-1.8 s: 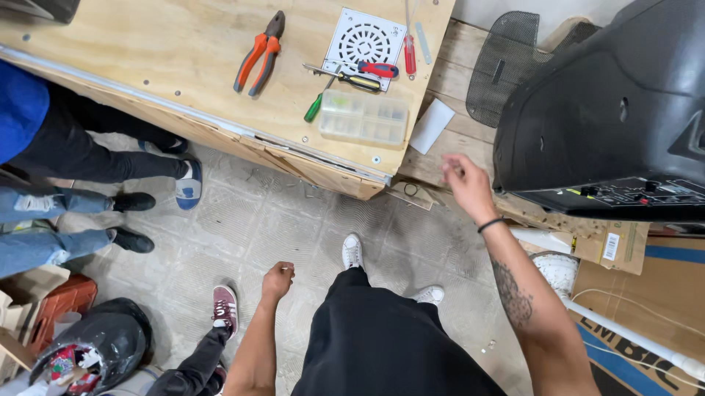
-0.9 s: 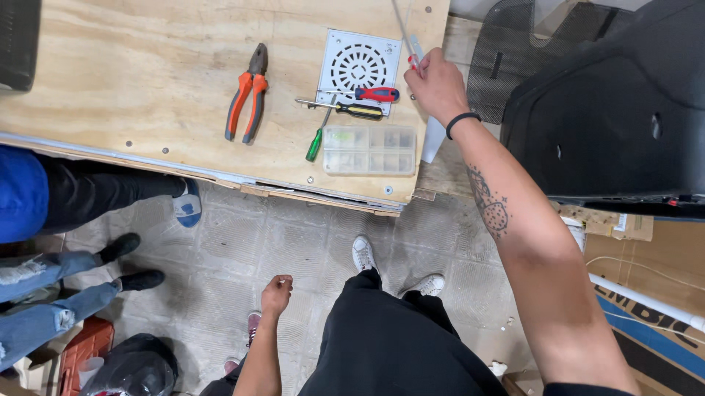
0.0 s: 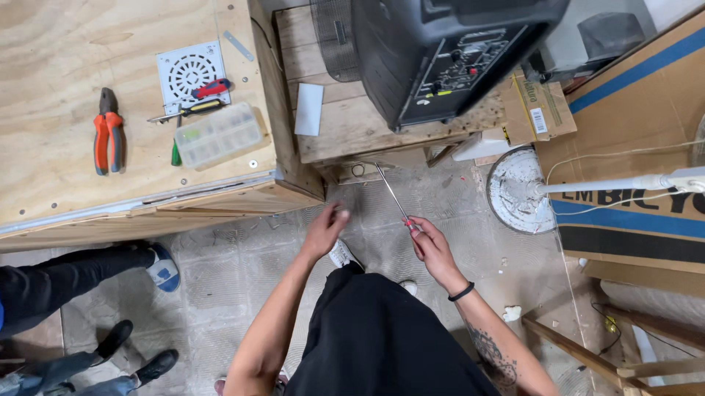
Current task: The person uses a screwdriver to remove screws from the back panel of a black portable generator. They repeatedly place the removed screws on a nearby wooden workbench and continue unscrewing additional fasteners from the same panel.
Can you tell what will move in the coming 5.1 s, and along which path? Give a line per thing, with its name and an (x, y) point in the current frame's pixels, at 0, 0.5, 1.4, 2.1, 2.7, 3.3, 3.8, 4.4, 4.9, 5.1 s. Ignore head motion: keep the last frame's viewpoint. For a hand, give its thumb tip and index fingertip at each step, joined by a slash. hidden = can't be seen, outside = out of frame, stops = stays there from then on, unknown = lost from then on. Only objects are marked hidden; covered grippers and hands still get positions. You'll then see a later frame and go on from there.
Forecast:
long red-handled screwdriver: (405, 218) (468, 229) (451, 137) (455, 134) (455, 133) (464, 125) (462, 131) (468, 130) (461, 128) (460, 130)
left hand: (346, 212)/(341, 203) (473, 194)/(464, 157) (452, 93)/(448, 54) (454, 88)/(451, 49) (447, 72)/(456, 63) (451, 64)/(456, 54) outside outside (454, 82)/(447, 81) (452, 85)/(449, 81)
right hand: (414, 232)/(402, 219) (463, 253)/(455, 224) (448, 169)/(449, 139) (453, 164)/(453, 134) (448, 160)/(453, 132) (462, 140)/(445, 140) (455, 147)/(452, 161) (463, 152)/(475, 132) (448, 155)/(468, 125) (471, 163)/(451, 150)

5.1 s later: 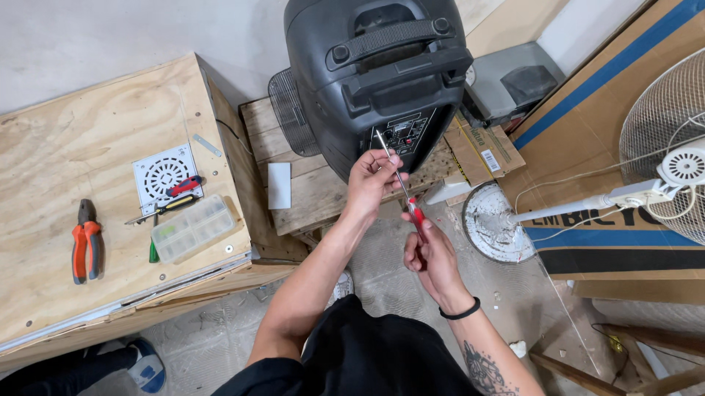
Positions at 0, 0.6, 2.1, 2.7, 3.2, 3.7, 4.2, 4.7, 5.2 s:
long red-handled screwdriver: (409, 197) (407, 200) (407, 203) (408, 203) (408, 201) (406, 203) (404, 206) (411, 203) (419, 216)
left hand: (397, 159)/(395, 155) (387, 154)/(398, 143) (386, 154)/(391, 138) (384, 149)/(389, 135) (383, 145)/(387, 133) (377, 145)/(386, 133) (377, 142)/(388, 131) (374, 132)/(384, 129) (371, 137)/(380, 140)
right hand: (425, 223)/(407, 213) (416, 225)/(410, 216) (415, 227)/(415, 204) (416, 226)/(413, 207) (415, 223)/(408, 203) (405, 230)/(409, 198) (409, 225)/(407, 202) (415, 225)/(411, 208) (423, 236)/(420, 220)

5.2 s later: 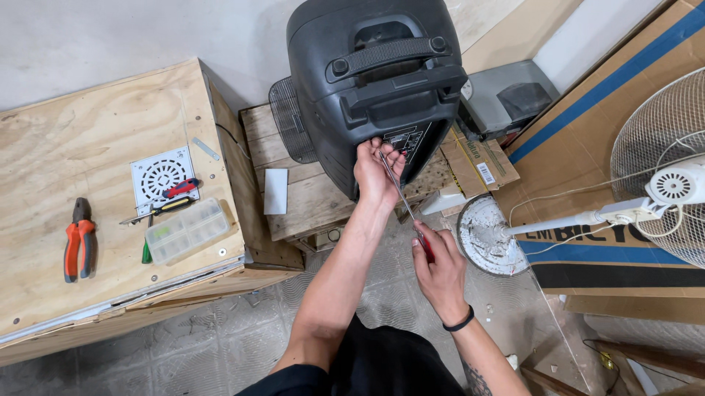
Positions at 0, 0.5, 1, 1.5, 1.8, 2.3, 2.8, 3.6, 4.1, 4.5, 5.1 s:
long red-handled screwdriver: (414, 220) (408, 218) (402, 216) (402, 216) (403, 216) (403, 216) (405, 216) (411, 257) (394, 293) (379, 313) (343, 286)
small metal screw: hidden hidden hidden hidden hidden hidden hidden (367, 186) (302, 257) (276, 293) hidden
left hand: (370, 141)/(378, 144) (369, 141)/(382, 141) (371, 143)/(383, 141) (372, 142)/(383, 141) (372, 142)/(383, 141) (372, 141)/(384, 140) (373, 141)/(384, 144) (364, 192)/(368, 184) (306, 257)/(301, 261) (273, 294)/(271, 291) (217, 235)/(217, 229)
right hand: (417, 240)/(415, 224) (414, 237)/(409, 215) (407, 234)/(404, 213) (407, 233)/(404, 212) (407, 233)/(405, 212) (404, 234)/(395, 219) (413, 234)/(403, 219) (420, 269)/(411, 258) (404, 301)/(393, 294) (389, 318)/(378, 312) (351, 291)/(344, 287)

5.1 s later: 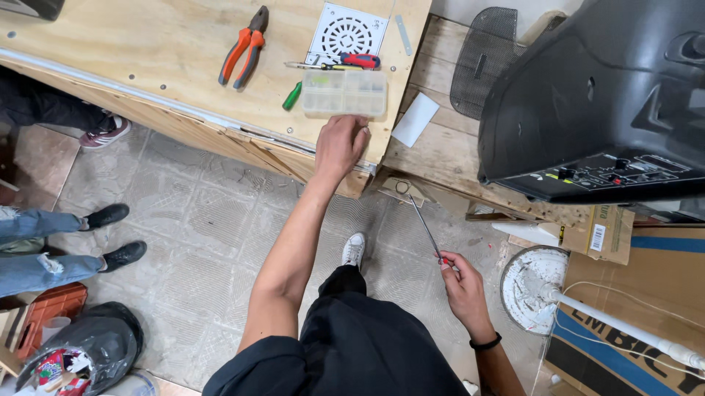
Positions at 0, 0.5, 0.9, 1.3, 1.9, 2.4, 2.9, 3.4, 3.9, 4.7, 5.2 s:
long red-handled screwdriver: (438, 255) (419, 228) (418, 226) (421, 230) (439, 249) (486, 289) (544, 327) (628, 283) (636, 255) (642, 258) (665, 262)
clear plastic compartment box: (344, 95) (340, 78) stops
left hand: (364, 130)/(364, 124) (359, 129)/(358, 124) (356, 125)/(352, 120) (357, 124)/(356, 119) (351, 130)/(349, 122) (411, 189)/(409, 181) (569, 298)/(575, 267) (664, 250)/(685, 215) (691, 221)/outside (699, 219)/outside (695, 209)/(699, 186)
right hand: (445, 265)/(437, 255) (425, 238)/(416, 229) (425, 239)/(416, 230) (427, 243)/(418, 233) (445, 262)/(437, 250) (488, 305)/(482, 287) (548, 349)/(536, 317) (614, 305)/(625, 273) (618, 275)/(636, 245) (627, 277)/(643, 247) (650, 278)/(666, 250)

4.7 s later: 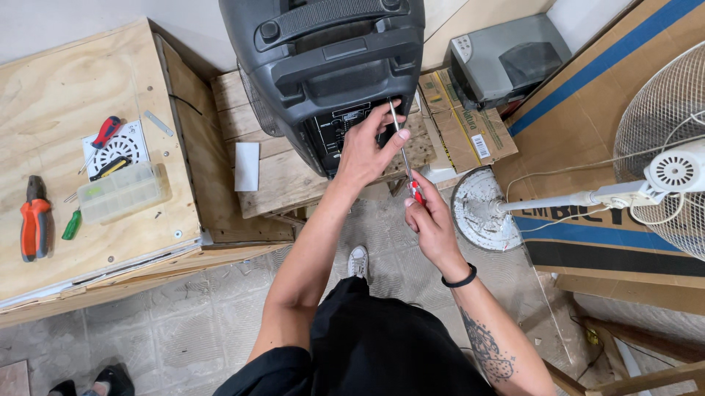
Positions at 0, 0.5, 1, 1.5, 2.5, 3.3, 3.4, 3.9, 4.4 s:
left hand: (408, 132)/(401, 101) (405, 125)/(402, 105) (398, 120)/(401, 103) (392, 117)/(399, 102) (398, 124)/(402, 111) stops
right hand: (411, 202)/(409, 171) (411, 198)/(410, 167) (408, 198)/(412, 166) (401, 204)/(412, 173) (410, 205)/(420, 179) (422, 202)/(407, 183) (414, 204)/(420, 179) (413, 205)/(420, 185) (412, 206)/(421, 188)

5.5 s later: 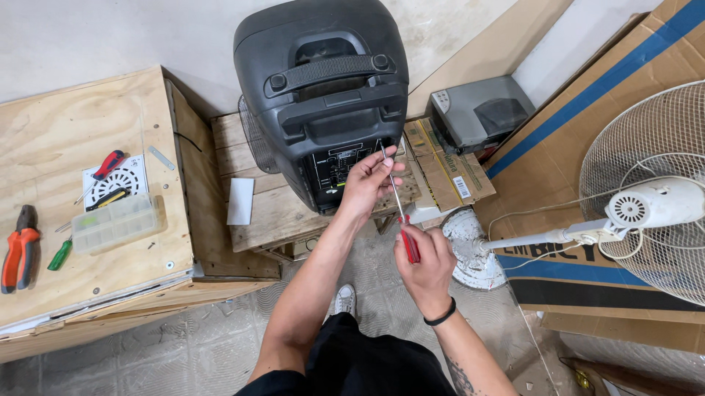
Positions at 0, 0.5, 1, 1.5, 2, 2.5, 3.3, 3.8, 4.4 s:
long red-handled screwdriver: (402, 217) (406, 216) (406, 216) (412, 215) (415, 219) (423, 237) (374, 282) (300, 289) (248, 265)
small metal screw: hidden hidden hidden hidden hidden (381, 150) (269, 259) (169, 268) hidden
left hand: (390, 160)/(393, 147) (392, 158)/(397, 147) (390, 157)/(396, 145) (383, 146)/(384, 143) (385, 142)/(387, 143) (378, 151)/(389, 157) (269, 263)/(263, 256) (170, 273)/(170, 267) (152, 246)/(152, 241)
right hand: (401, 235)/(402, 226) (407, 233)/(409, 220) (406, 233)/(412, 219) (412, 235)/(420, 213) (417, 239)/(419, 220) (424, 254)/(426, 236) (389, 286)/(390, 276) (315, 302)/(323, 294) (249, 276)/(244, 261)

